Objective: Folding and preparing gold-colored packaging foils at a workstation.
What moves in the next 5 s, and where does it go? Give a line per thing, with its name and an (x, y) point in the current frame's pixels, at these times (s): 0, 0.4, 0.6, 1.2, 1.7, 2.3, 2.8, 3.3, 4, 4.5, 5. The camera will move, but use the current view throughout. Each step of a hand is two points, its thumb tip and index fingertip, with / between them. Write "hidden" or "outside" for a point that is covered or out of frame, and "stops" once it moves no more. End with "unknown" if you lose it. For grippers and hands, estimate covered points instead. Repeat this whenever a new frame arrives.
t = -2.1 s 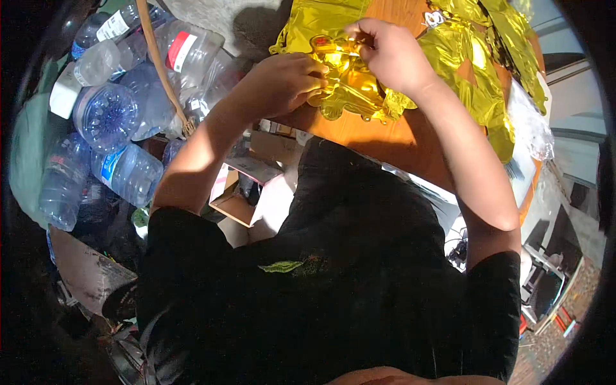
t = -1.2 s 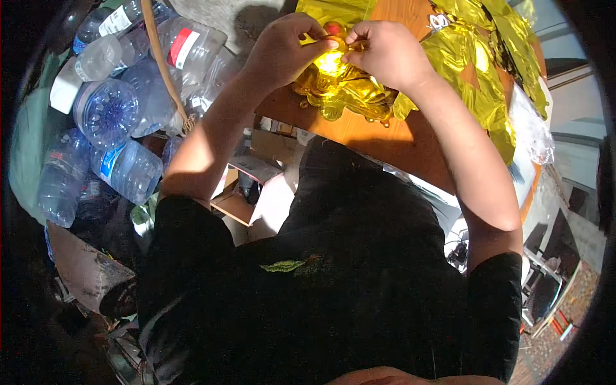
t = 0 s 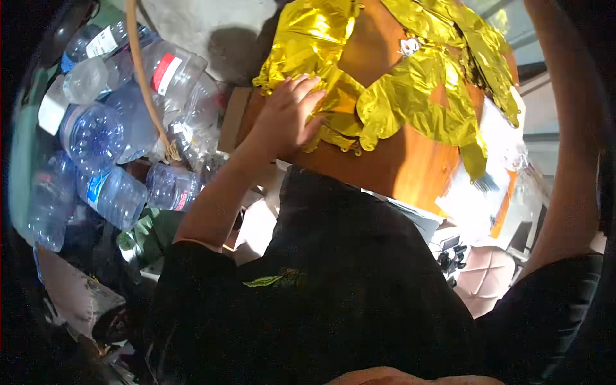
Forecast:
gold L-shaped foil balloon: (303, 77) (303, 18) stops
gold foil letter balloon: hidden hidden hidden (407, 152) (404, 154) (401, 148) (398, 142) (414, 133) (444, 130) stops
left hand: (320, 119)/(322, 93) (316, 98)/(319, 64) (255, 8)/(331, 19) (411, 83)/(394, 73) (403, 84)/(402, 69) (390, 66)/(386, 49) (381, 60)/(376, 49) (409, 47)/(404, 42) (432, 46)/(430, 39) (431, 41)/(430, 35) (434, 38)/(432, 27)

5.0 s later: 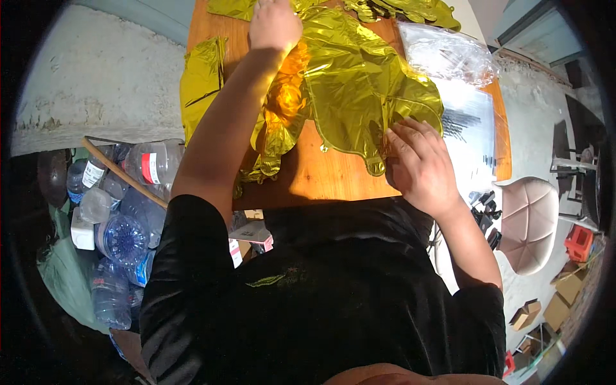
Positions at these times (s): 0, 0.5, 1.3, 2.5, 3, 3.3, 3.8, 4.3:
smooth gold foil balloon: hidden (385, 5) outside outside outside (117, 16) (182, 82) (235, 98)
left hand: (288, 17)/(282, 8) (349, 1)/outside outside unknown
right hand: (403, 161)/(393, 133) (452, 127)/(458, 119) (450, 34)/(454, 31) outside outside (284, 22)/outside (311, 67)/outside (335, 141)/(336, 123)

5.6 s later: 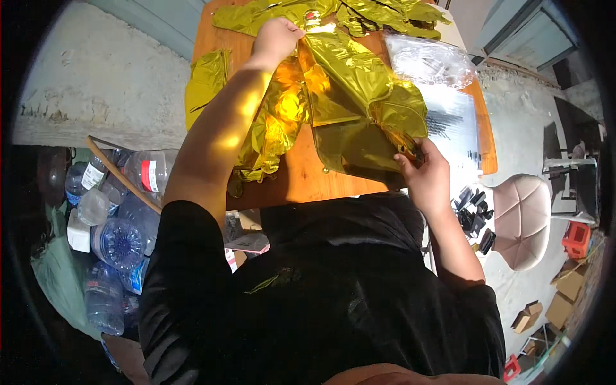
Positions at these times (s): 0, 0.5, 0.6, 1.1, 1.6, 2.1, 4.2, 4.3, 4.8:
gold A-shaped foil balloon: (286, 111) (286, 111) (286, 111) (286, 111) (286, 111) (286, 111) (286, 111) (286, 111) (341, 78)
left hand: (304, 32)/(295, 33) (306, 33)/(296, 34) (305, 33)/(295, 34) (295, 30)/(285, 19) (331, 110)/(337, 90) (332, 114)/(332, 94) (339, 116)/(334, 92) (340, 121)/(335, 93) (340, 123)/(335, 92)
right hand: (400, 154)/(409, 141) (401, 145)/(412, 126) (400, 146)/(411, 127) (406, 139)/(422, 117) (412, 137)/(431, 120) (409, 135)/(424, 119) (361, 167)/(360, 153) (368, 148)/(377, 135) (403, 96)/(420, 88)

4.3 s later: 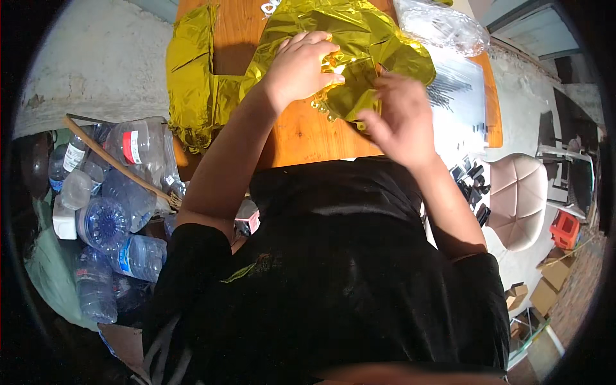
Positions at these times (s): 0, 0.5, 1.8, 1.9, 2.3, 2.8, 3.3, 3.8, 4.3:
left hand: (340, 77)/(335, 47) (340, 79)/(335, 46) (340, 79)/(336, 45) (340, 80)/(336, 45) (340, 80)/(335, 45) (340, 81)/(331, 45) (343, 73)/(335, 46) (343, 65)/(338, 38) (339, 29)/(336, 7)
right hand: (373, 106)/(384, 92) (409, 57)/(427, 51) (385, 32)/(404, 25) (382, 31)/(397, 29) (368, 21)/(373, 21) (390, 8)/(388, 22) (380, 23)/(383, 24) (383, 22)/(384, 23) (383, 8)/(387, 23)

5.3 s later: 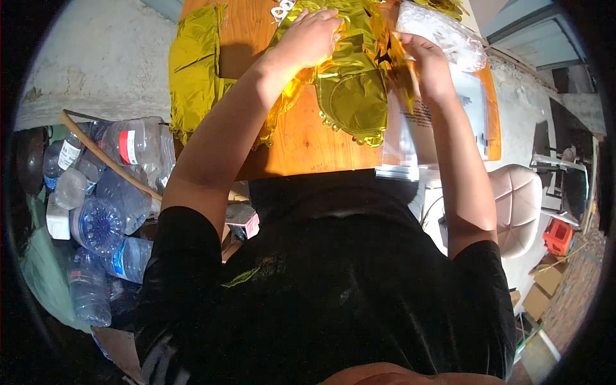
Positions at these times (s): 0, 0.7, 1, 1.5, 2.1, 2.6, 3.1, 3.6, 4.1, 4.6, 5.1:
gold A-shaped foil balloon: (346, 43) (345, 42) (345, 44) (342, 46) (347, 42) (343, 44) (343, 48) (334, 51) (327, 66) (317, 62) (312, 57)
smooth gold foil balloon: (354, 69) (351, 70) (353, 70) (350, 70) (354, 67) (348, 70) (349, 71) (345, 70) (347, 72) (343, 73) (340, 74)
left hand: (334, 33)/(338, 18) (334, 33)/(338, 18) (337, 34)/(342, 18) (338, 36)/(341, 23) (339, 33)/(342, 21) (338, 33)/(342, 20) (335, 33)/(340, 22) (332, 31)/(338, 17) (352, 26)/(361, 2) (359, 35)/(373, 17) (358, 24)/(368, 3)
right hand: (408, 39)/(394, 35) (381, 55)/(382, 36) (391, 38)/(389, 34) (382, 35)/(393, 39) (384, 33)/(390, 24) (381, 42)/(378, 30) (369, 49)/(376, 32) (357, 77)/(353, 60) (357, 75)/(355, 61) (362, 78)/(356, 59) (360, 87)/(356, 67)

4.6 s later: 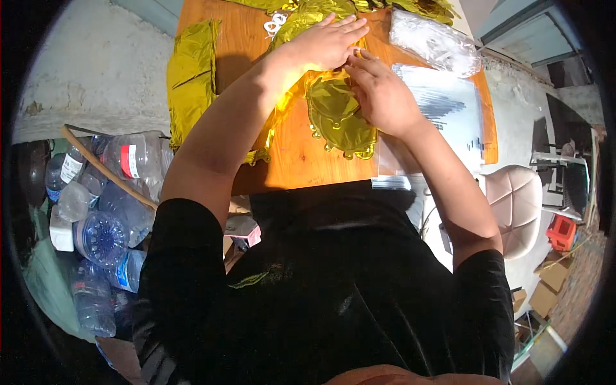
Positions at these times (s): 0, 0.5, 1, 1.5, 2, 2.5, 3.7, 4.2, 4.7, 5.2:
gold A-shaped foil balloon: (313, 75) (307, 71) (296, 69) (280, 75) (281, 75) (281, 76) (285, 73) (287, 79) (329, 80) (341, 88)
left hand: (354, 46)/(366, 27) (352, 35)/(361, 14) (298, 8)/outside (254, 97)/(238, 92) (254, 90)/(241, 90) (261, 79)/(251, 65) (291, 34)/(284, 37) (299, 50)/(297, 51) (309, 65)/(312, 46) (333, 85)/(331, 53)
right hand: (357, 90)/(351, 71) (355, 99)/(351, 79) (355, 98)/(352, 79) (355, 96)/(352, 78) (355, 96)/(352, 78) (355, 96)/(353, 76) (351, 97)/(348, 76) (351, 99)/(348, 77) (356, 99)/(353, 78) (376, 88)/(360, 70)

